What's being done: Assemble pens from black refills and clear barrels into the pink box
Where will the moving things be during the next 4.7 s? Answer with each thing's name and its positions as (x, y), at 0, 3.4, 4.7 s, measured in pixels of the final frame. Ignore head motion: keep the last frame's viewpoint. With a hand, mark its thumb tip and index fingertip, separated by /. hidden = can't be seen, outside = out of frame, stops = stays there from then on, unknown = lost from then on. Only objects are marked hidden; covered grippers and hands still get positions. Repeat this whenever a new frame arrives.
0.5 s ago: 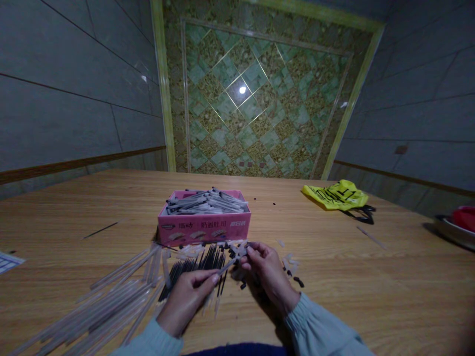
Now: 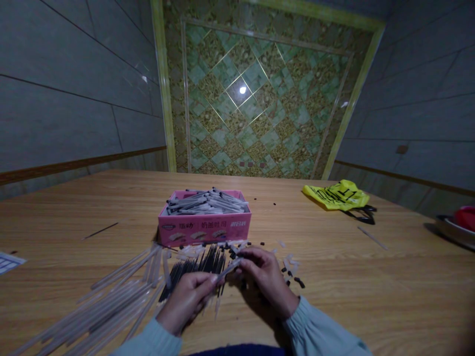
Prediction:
clear pen barrel: hidden (192, 257) (199, 266)
left hand: (221, 274)/(223, 285) (212, 260)/(209, 260) (206, 264)/(206, 264)

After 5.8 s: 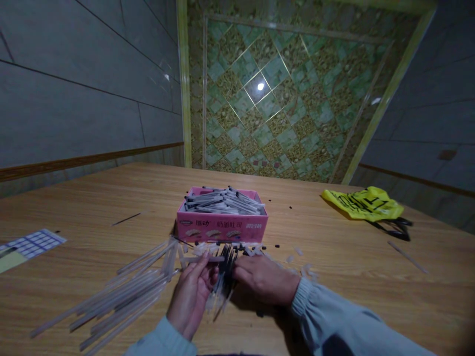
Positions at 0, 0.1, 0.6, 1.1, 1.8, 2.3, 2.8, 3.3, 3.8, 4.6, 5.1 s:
clear pen barrel: (203, 260) (204, 260) (207, 260) (212, 266) (211, 263) (199, 261) (199, 258) (199, 257) (199, 260) (204, 260) (216, 265)
left hand: (211, 257)/(213, 256) (212, 257)/(213, 255) (213, 260)/(214, 258) (219, 263)/(219, 260) (218, 261)/(220, 260) (204, 255)/(206, 251) (204, 256)/(207, 252) (205, 254)/(207, 251) (206, 258)/(208, 255) (209, 260)/(211, 257) (219, 263)/(218, 264)
right hand: (238, 279)/(234, 282) (245, 266)/(240, 262) (260, 259)/(260, 257) (256, 264)/(254, 262) (252, 263)/(249, 266) (232, 293)/(228, 296) (223, 303)/(224, 302) (238, 284)/(234, 282) (265, 242)/(268, 238) (250, 289)/(247, 288) (240, 276)/(243, 268)

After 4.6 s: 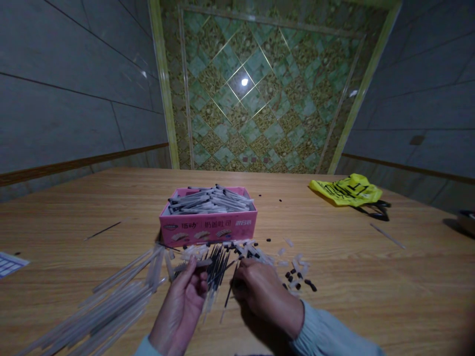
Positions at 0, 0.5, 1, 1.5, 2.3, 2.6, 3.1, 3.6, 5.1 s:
clear pen barrel: (191, 265) (204, 268) (202, 268) (200, 269) (194, 267) (198, 268) stops
left hand: (198, 264)/(199, 260) (208, 266)/(208, 267) (209, 264)/(208, 264) (210, 263)/(208, 265) (200, 263)/(203, 261) (204, 262)/(208, 261) (205, 263)/(206, 262) (206, 265)/(205, 267) (210, 264)/(209, 266)
right hand: (243, 288)/(239, 287) (229, 277)/(232, 268) (230, 275)/(230, 269) (230, 279)/(230, 269) (242, 255)/(238, 273) (235, 267)/(231, 272) (241, 274)/(235, 260) (252, 309)/(247, 305) (229, 273)/(232, 269)

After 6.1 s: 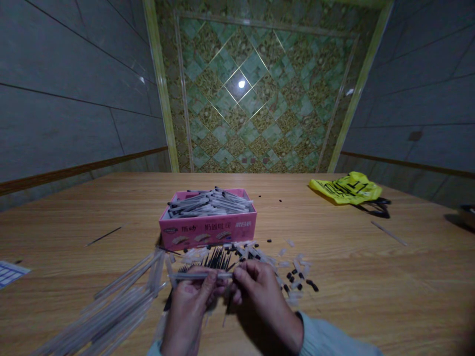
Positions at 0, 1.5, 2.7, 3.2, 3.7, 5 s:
clear pen barrel: (203, 276) (202, 273) (209, 269) (216, 267) (234, 268) (229, 275)
small black end cap: hidden hidden hidden (240, 250) (249, 248) hidden
left hand: (219, 272)/(218, 274) (218, 270)/(216, 273) (212, 267)/(217, 266) (217, 270)/(223, 268) (226, 277)/(231, 276) (220, 282)/(227, 280)
right hand: (231, 269)/(234, 281) (229, 277)/(235, 294) (251, 274)/(244, 276) (247, 265)/(242, 260) (251, 248)/(250, 247) (243, 260)/(245, 269)

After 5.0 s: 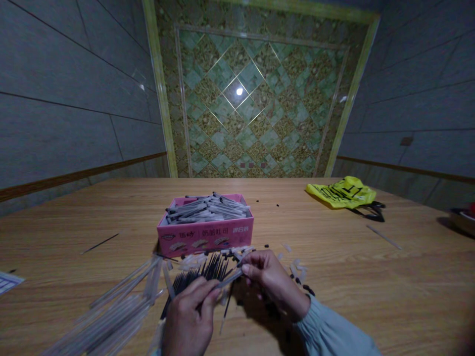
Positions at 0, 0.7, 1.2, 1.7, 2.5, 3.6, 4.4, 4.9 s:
clear pen barrel: (226, 281) (226, 286) (226, 288) (224, 289) (224, 289) (219, 289) (228, 212) hidden
left hand: (217, 288)/(225, 285) (223, 288)/(226, 303) (227, 284)/(231, 298) (225, 283)/(230, 297) (225, 284)/(230, 297) (222, 286)/(227, 290) unknown
right hand: (240, 265)/(242, 274) (240, 274)/(241, 278) (240, 262)/(242, 276) (240, 264)/(241, 278) (241, 264)/(239, 279) (234, 286)/(233, 287) (241, 221)/(235, 219) (231, 205)/(228, 201)

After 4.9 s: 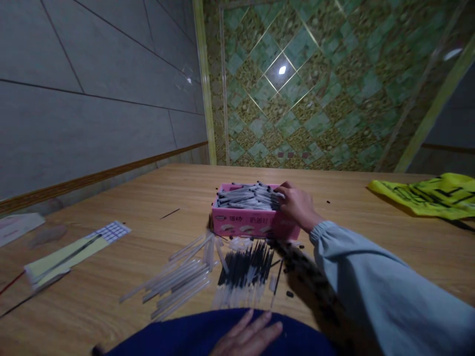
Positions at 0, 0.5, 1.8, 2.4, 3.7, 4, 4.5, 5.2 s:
clear pen barrel: hidden hidden (253, 240) (255, 253) (233, 250) (235, 251) (254, 259) (239, 253)
black pen refill: hidden hidden hidden hidden (264, 272) (265, 274) (277, 270) hidden
left hand: outside/(284, 330) (245, 331)/(261, 331) (262, 251)/(270, 250) (253, 274)/(276, 245) (231, 251)/(233, 245) (234, 249)/(236, 245) (250, 258)/(251, 254) (239, 256)/(241, 249)
right hand: (278, 196)/(274, 192) (271, 340)/(272, 344) (275, 348)/(269, 342) (280, 270)/(274, 267) (267, 289)/(274, 290) (269, 292)/(274, 292) (289, 249)/(287, 259) (295, 279)/(291, 275)

